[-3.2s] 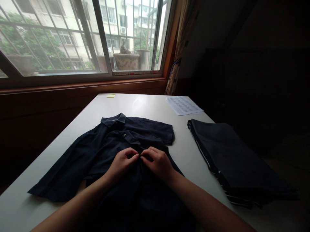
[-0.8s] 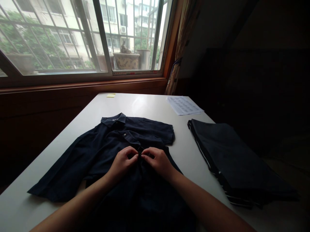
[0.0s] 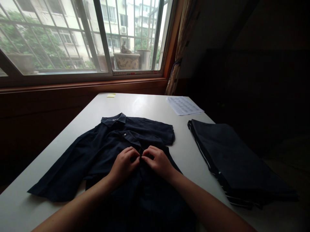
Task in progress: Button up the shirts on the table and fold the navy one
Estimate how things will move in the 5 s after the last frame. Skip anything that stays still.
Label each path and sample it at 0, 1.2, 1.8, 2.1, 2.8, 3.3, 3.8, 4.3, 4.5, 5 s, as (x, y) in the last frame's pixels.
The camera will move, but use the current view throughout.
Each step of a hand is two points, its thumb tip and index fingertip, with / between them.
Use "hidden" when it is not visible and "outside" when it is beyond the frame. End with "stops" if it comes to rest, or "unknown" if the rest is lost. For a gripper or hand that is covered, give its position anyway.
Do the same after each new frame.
left hand: (138, 158)/(140, 159) (139, 158)/(141, 159) (139, 154)/(139, 156) (139, 155)/(139, 156) (138, 153)/(136, 155) (137, 151)/(134, 154) (138, 152)/(136, 154) (141, 175)/(142, 174) (138, 181)/(141, 178) (136, 178)/(133, 177)
right hand: (143, 157)/(143, 158) (144, 157)/(144, 158) (145, 153)/(146, 153) (143, 163)/(144, 154) (141, 180)/(144, 172) (139, 183)/(143, 174) (154, 163)/(155, 165) (154, 157)/(156, 161) (155, 159)/(155, 161) (158, 164)/(154, 163)

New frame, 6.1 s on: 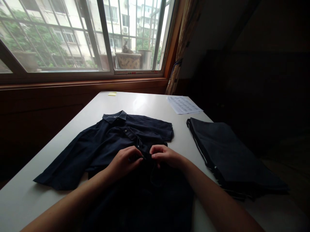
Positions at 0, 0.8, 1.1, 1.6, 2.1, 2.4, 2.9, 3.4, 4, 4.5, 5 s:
right hand: (152, 158)/(152, 156) (148, 157)/(147, 161) (148, 159)/(147, 161) (148, 158)/(147, 162) (148, 155)/(148, 159) (149, 154)/(150, 157) (145, 170)/(146, 163) (149, 160)/(148, 159) (149, 152)/(147, 153) (147, 154)/(145, 155) (146, 155)/(145, 157)

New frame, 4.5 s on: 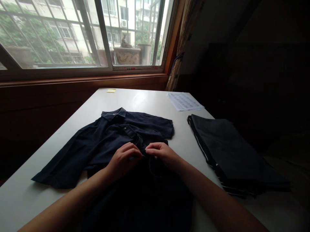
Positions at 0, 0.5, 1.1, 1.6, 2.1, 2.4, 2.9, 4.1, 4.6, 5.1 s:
left hand: (141, 157)/(142, 157) (139, 160)/(143, 160) (140, 159)/(142, 161) (141, 159)/(141, 161) (140, 158)/(140, 161) (141, 159)/(140, 161) (140, 156)/(143, 155) (138, 158)/(142, 156) (141, 153)/(140, 153) (142, 151)/(141, 153)
right hand: (146, 151)/(145, 153) (146, 153)/(145, 155) (146, 153)/(144, 154) (146, 153)/(144, 155) (145, 155)/(142, 154) (145, 158)/(141, 154) (144, 158)/(141, 154) (144, 156)/(142, 153) stops

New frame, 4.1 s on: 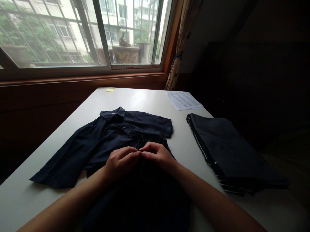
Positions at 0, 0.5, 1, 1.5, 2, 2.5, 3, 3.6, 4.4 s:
left hand: (137, 158)/(141, 156) (140, 152)/(139, 152) (141, 150)/(140, 152) (139, 150)/(137, 150) (139, 150)/(135, 151) (139, 150)/(136, 146) (139, 150)/(136, 148) (139, 150)/(138, 147) (137, 152)/(139, 152)

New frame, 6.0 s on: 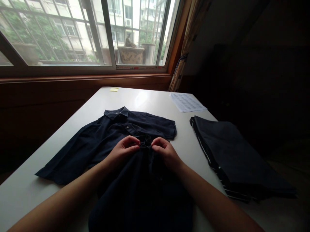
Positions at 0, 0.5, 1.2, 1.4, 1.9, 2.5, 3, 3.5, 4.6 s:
left hand: (139, 147)/(138, 144) (137, 145)/(136, 142) (137, 144)/(136, 140) (136, 146)/(136, 141) (136, 148)/(137, 144) (139, 168)/(137, 172) (132, 169)/(135, 172) (136, 173)/(138, 177) (153, 174)/(152, 173)
right hand: (153, 147)/(152, 146) (154, 147)/(156, 149) (157, 169)/(159, 171) (167, 156)/(169, 157) (167, 148)/(169, 150) (164, 148)/(165, 151) (165, 150)/(166, 153) (165, 150)/(165, 153) (158, 172)/(158, 176)

